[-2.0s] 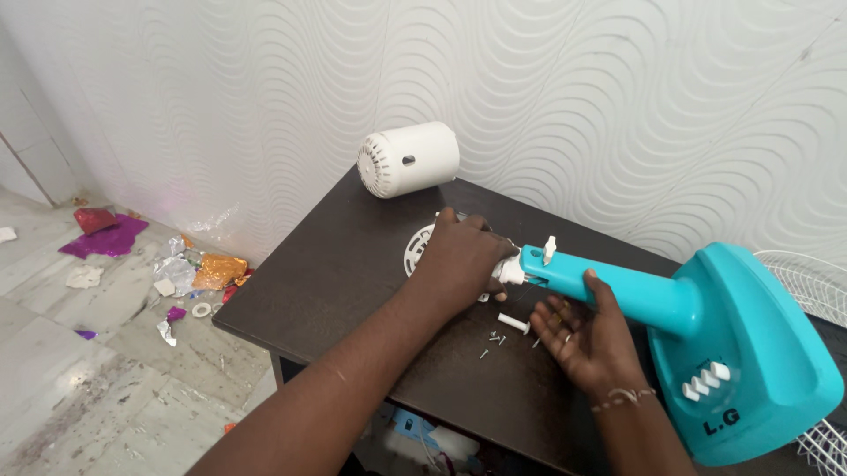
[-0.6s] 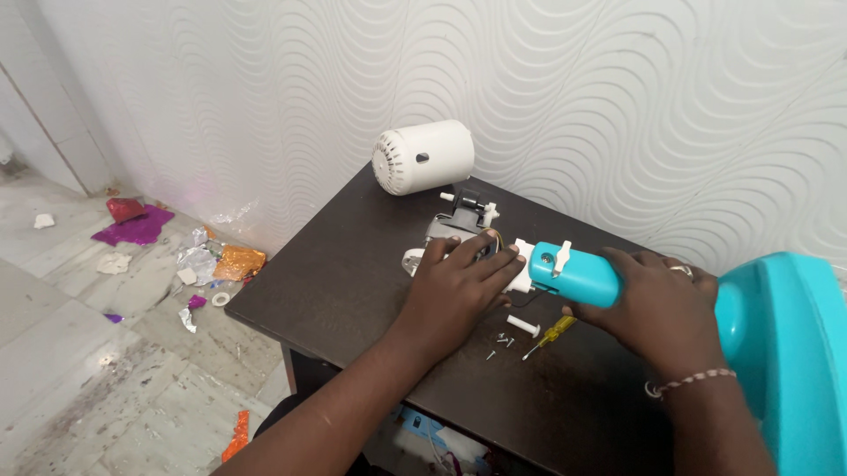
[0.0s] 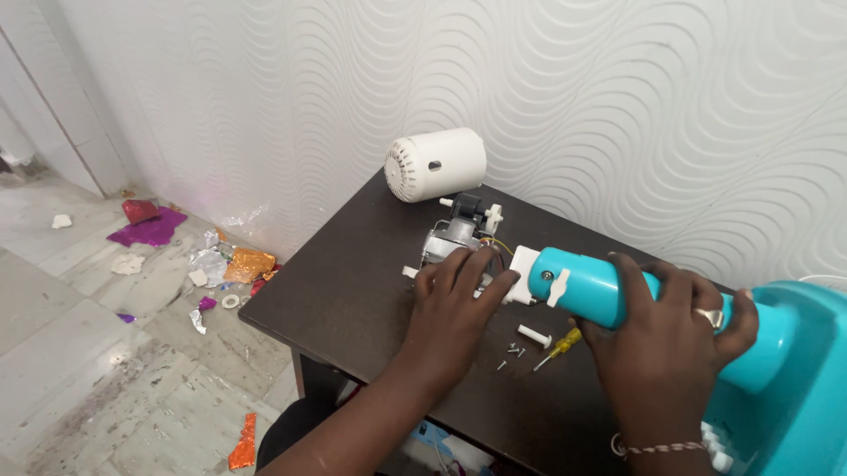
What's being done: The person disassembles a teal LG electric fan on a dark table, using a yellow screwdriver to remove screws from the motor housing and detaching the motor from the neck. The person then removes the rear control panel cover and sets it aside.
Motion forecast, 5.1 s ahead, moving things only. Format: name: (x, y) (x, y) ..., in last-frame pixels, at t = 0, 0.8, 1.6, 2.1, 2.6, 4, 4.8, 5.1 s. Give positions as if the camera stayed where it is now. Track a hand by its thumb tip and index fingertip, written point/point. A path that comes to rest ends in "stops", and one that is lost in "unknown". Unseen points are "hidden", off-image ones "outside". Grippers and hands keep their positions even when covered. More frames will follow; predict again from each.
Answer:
teal electric fan with exposed motor: (668, 315) (671, 311) (646, 283) (646, 264) (649, 268) (647, 339) (657, 351) (655, 347)
left hand: (481, 313)/(508, 276) (491, 261)/(493, 257) (496, 285)/(492, 248) (497, 274)/(487, 249) (490, 258)/(491, 248) (489, 290)/(495, 292) (474, 330)/(492, 317) (471, 334)/(489, 319)
right hand: (578, 317)/(621, 264) (575, 305)/(607, 254) (567, 306)/(584, 242) (571, 283)/(588, 223) (582, 277)/(601, 221) (585, 339)/(597, 300) (600, 354)/(601, 310) (598, 352)/(601, 310)

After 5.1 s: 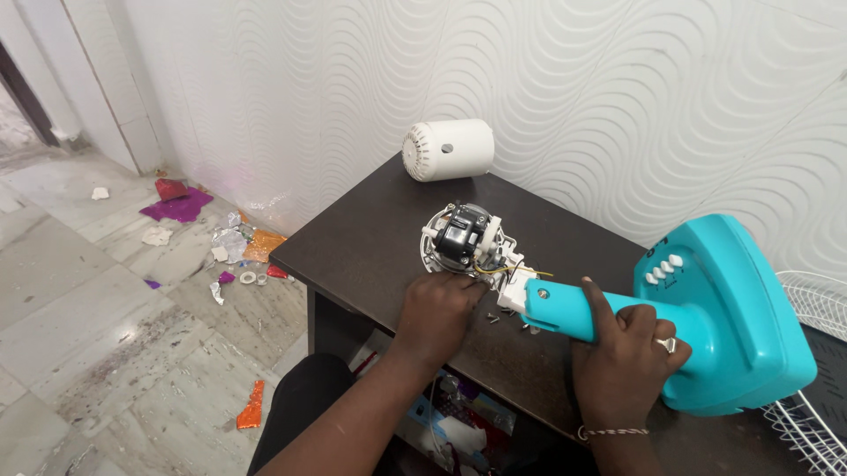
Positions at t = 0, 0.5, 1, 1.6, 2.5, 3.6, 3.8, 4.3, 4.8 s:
teal electric fan with exposed motor: (635, 321) (633, 320) (635, 317) (636, 308) (627, 309) (624, 302) stops
thin black and yellow motor wires: (519, 270) (519, 270) (519, 270) (519, 270) (519, 270) (528, 245) (533, 243) (518, 236) (528, 238)
left hand: (467, 297)/(484, 284) (464, 299)/(474, 300) (467, 295)/(475, 297) (472, 282)/(481, 282) (488, 283)/(483, 282) (488, 282)/(487, 281) (491, 286)/(487, 285) (499, 274)/(498, 268) (505, 274)/(504, 258)
right hand: (584, 325)/(588, 285) (588, 325)/(583, 285) (595, 322)/(587, 281) (576, 326)/(588, 273) (564, 331)/(575, 288) (551, 250)/(550, 243) (556, 258)/(560, 250) (538, 250)/(535, 240) (551, 258)/(553, 249)

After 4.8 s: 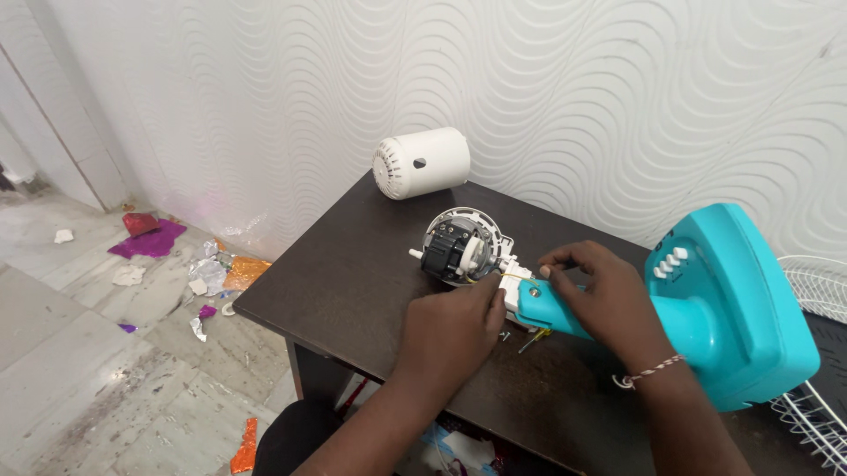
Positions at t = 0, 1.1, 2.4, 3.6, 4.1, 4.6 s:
thin black and yellow motor wires: (519, 276) (521, 291) (537, 273) (537, 277) (543, 277) (527, 278)
left hand: (498, 296)/(495, 279) (503, 292)/(492, 284) (533, 285)/(531, 271) (526, 285)/(530, 266) (521, 295)/(533, 271) (509, 290)/(513, 272)
right hand: (546, 272)/(546, 261) (544, 264)/(547, 252) (546, 274)/(547, 268) (534, 285)/(547, 278) (547, 285)/(554, 283) (535, 288)/(543, 288)

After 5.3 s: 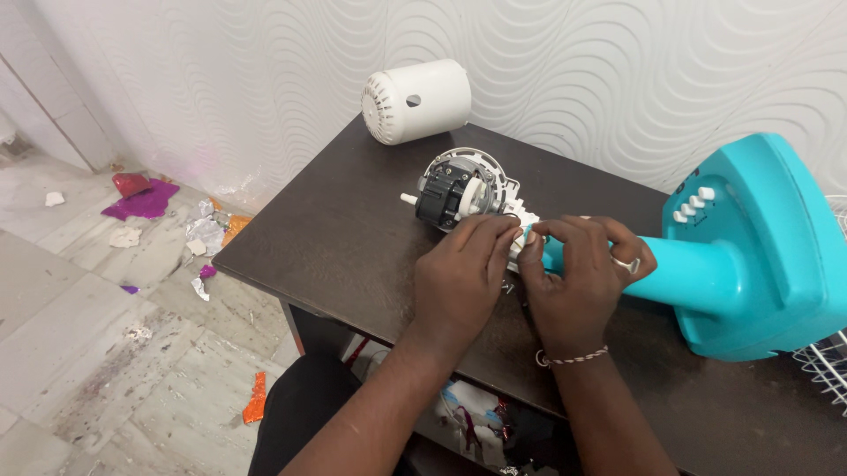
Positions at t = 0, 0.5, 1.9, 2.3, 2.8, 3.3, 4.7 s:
left hand: (514, 230)/(511, 220) (503, 229)/(510, 217) (520, 243)/(508, 235) (513, 242)/(506, 231) (520, 231)/(501, 242) (507, 220)/(510, 245) (512, 233)/(512, 251)

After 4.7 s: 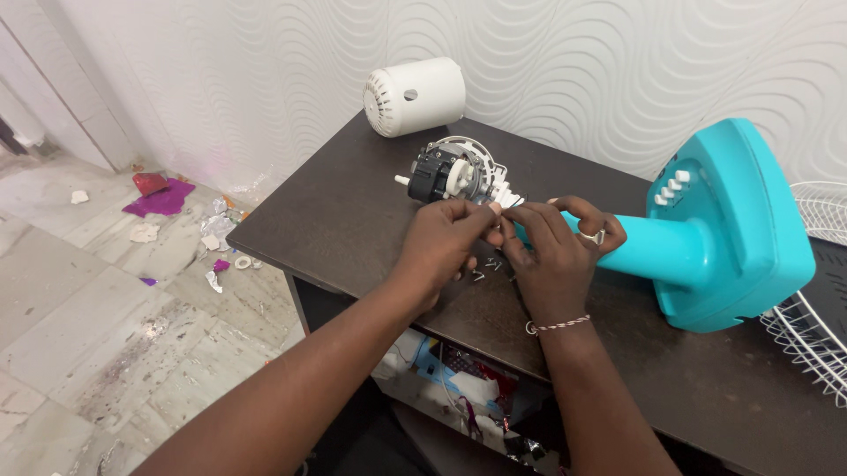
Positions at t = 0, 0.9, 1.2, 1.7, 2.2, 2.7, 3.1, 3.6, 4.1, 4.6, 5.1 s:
left hand: (494, 211)/(495, 229) (495, 227)/(487, 216) (493, 227)/(488, 211) (490, 216)/(498, 234) (498, 217)/(497, 228) (491, 220)/(489, 212) (497, 219)/(489, 213) (502, 219)/(495, 211) (498, 212)/(492, 218) (498, 215)/(488, 215) (496, 214)/(487, 213)

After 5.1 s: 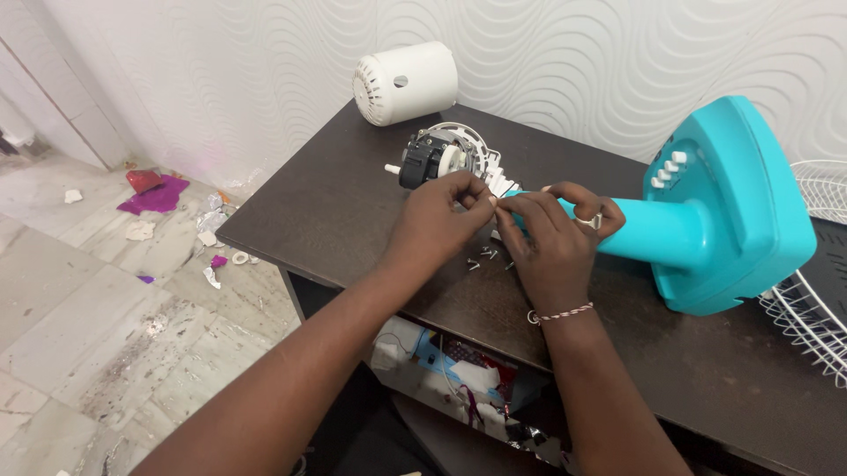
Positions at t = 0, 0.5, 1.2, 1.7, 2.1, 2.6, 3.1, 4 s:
left hand: (492, 202)/(483, 202) (495, 202)/(487, 205) (489, 226)/(501, 208) (485, 227)/(488, 214) (481, 215)/(475, 209) (450, 223)/(453, 216) (467, 221)/(468, 203) (454, 222)/(461, 208)

